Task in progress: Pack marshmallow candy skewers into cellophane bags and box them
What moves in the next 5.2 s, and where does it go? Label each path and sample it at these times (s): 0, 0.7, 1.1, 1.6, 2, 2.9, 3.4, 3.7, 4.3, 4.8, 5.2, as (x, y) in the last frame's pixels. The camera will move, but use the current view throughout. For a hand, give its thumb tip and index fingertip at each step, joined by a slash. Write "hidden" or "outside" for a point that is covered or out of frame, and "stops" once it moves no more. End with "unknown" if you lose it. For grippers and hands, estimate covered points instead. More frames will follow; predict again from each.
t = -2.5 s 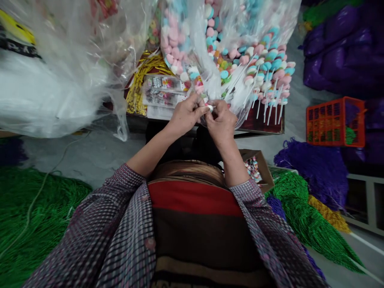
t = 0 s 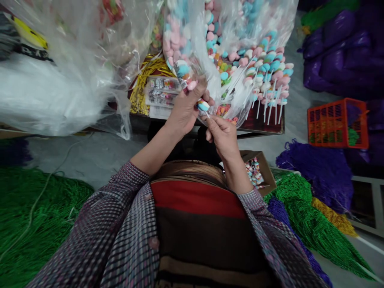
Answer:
marshmallow skewer in cellophane bag: (193, 86) (201, 85) (202, 90) (205, 91) (203, 92) (200, 92) (195, 94) (196, 91) (196, 90) (198, 94) (198, 95)
left hand: (206, 74)/(203, 86) (207, 105)/(198, 106) (203, 104)/(198, 109) (204, 105)/(204, 105) (201, 105)/(203, 106) (198, 108)/(202, 107) (202, 112)/(201, 114) (188, 88)/(200, 93) (204, 90)/(210, 92) (199, 93)/(212, 95) (201, 91)/(213, 96)
right hand: (206, 117)/(199, 120) (211, 117)/(209, 109) (211, 117)/(212, 105) (215, 114)/(208, 105) (208, 118)/(208, 107) (205, 119)/(206, 108) (205, 112)/(204, 104) (212, 114)/(214, 95) (211, 114)/(202, 108) (205, 113)/(200, 113) (204, 112)/(199, 113)

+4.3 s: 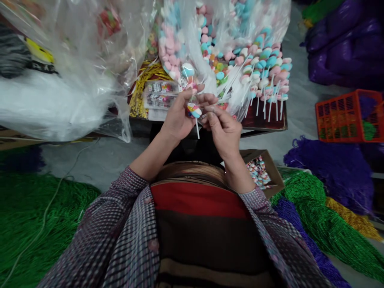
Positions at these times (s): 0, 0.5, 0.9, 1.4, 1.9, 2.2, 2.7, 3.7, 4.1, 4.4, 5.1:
marshmallow skewer in cellophane bag: (191, 91) (194, 95) (194, 96) (199, 97) (197, 99) (204, 96) (206, 89) (188, 107) (183, 111) (182, 105) (180, 104)
left hand: (199, 91)/(206, 93) (195, 94)/(208, 95) (196, 92)/(209, 96) (204, 109)/(205, 110) (195, 112)/(200, 112) (195, 109)/(196, 108) (198, 107)/(201, 113) (195, 123)/(198, 124) (201, 128)/(200, 130) (203, 125)/(199, 130) (174, 87)/(182, 92)
right hand: (206, 114)/(198, 108) (201, 113)/(197, 113) (200, 112)/(195, 113) (207, 107)/(204, 108) (197, 115)/(195, 118) (194, 120)/(192, 123) (190, 122)/(192, 125) (203, 121)/(197, 112) (203, 121)/(197, 120) (198, 112)/(197, 113) (210, 120)/(208, 113)

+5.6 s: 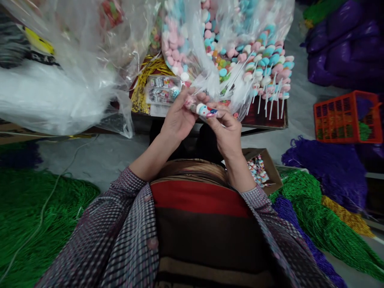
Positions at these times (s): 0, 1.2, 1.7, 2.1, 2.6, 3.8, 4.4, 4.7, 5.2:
marshmallow skewer in cellophane bag: (192, 104) (203, 79) (205, 78) (197, 85) (192, 82) (218, 111) (217, 111) (215, 110) (213, 110)
left hand: (185, 87)/(194, 91) (209, 103)/(198, 115) (197, 90)/(200, 107) (209, 97)/(210, 92) (207, 96)/(202, 111) (208, 129)/(202, 133) (211, 128)/(204, 134) (210, 129)/(204, 133) (211, 124)/(205, 134)
right hand: (206, 118)/(204, 119) (205, 119)/(200, 126) (206, 117)/(201, 126) (202, 121)/(197, 130) (202, 120)/(197, 131) (235, 95)/(238, 88) (233, 96)/(238, 88) (230, 96)/(232, 90) (224, 96)/(225, 92)

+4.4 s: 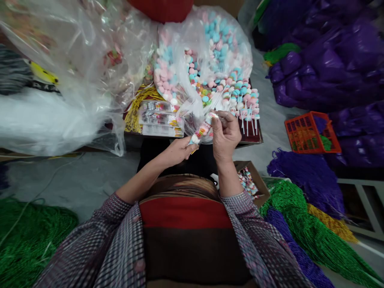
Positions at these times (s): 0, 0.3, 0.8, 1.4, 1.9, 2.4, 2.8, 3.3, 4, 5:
marshmallow skewer in cellophane bag: (203, 130) (201, 130) (199, 130) (200, 130) (199, 130) (203, 128) (202, 127) (200, 122) (190, 111) (177, 109)
left hand: (198, 145)/(193, 150) (198, 145)/(193, 149) (199, 141)/(194, 150) (197, 148)/(199, 142) (192, 148)/(200, 141) (191, 140)/(196, 132) (188, 135)/(192, 129) (192, 131)/(192, 126) (185, 128)/(187, 124) (190, 118)/(195, 124)
right hand: (214, 120)/(217, 113) (211, 119)/(213, 114) (207, 119)/(208, 116) (212, 116)/(211, 112) (207, 115)/(210, 106) (204, 117)/(199, 112) (202, 119)/(196, 113) (206, 117)/(196, 114) (186, 139)/(185, 136) (187, 139)/(185, 136)

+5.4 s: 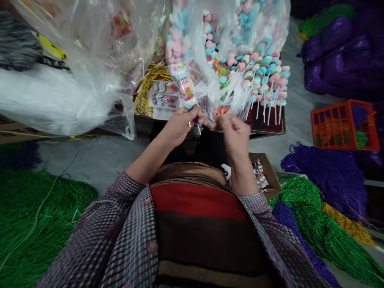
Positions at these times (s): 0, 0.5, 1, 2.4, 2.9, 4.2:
marshmallow skewer in cellophane bag: (186, 87) (221, 107) (221, 105) (136, 76) (149, 63) (156, 58)
gold twist tie: hidden hidden hidden (177, 62) (176, 68) (179, 82)
left hand: (205, 104)/(201, 120) (211, 123)/(207, 125) (210, 120)/(206, 124) (142, 90)/(148, 101) (151, 78)/(158, 91) (156, 70)/(161, 84)
right hand: (217, 115)/(212, 120) (215, 103)/(213, 99) (215, 103)/(216, 102) (174, 46)/(177, 59) (177, 46)/(181, 65) (188, 83)/(189, 90)

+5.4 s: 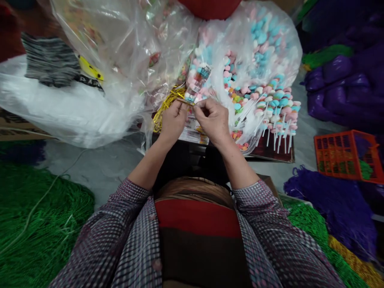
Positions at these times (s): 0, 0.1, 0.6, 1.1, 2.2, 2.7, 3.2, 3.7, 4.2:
marshmallow skewer in cellophane bag: (197, 82) (199, 84) (204, 92) (224, 107) (213, 92) (230, 93) (208, 109) (223, 180) (272, 210)
gold twist tie: (188, 102) (193, 105) (199, 115) (209, 131) (211, 120) (211, 126) (212, 133) hidden hidden
left hand: (187, 102)/(182, 110) (192, 104)/(188, 112) (195, 109)/(194, 116) (212, 122)/(204, 134) (212, 118)/(212, 121) (212, 114)/(229, 139) (207, 107)/(215, 127) (233, 181)/(241, 183) (199, 109)/(194, 110)
right hand: (196, 104)/(195, 112) (196, 105)/(197, 113) (199, 110)/(201, 118) (208, 126)/(205, 123) (213, 120)/(210, 126) (239, 110)/(235, 119) (218, 131)/(217, 136) (239, 167)/(239, 167) (282, 202)/(289, 207)

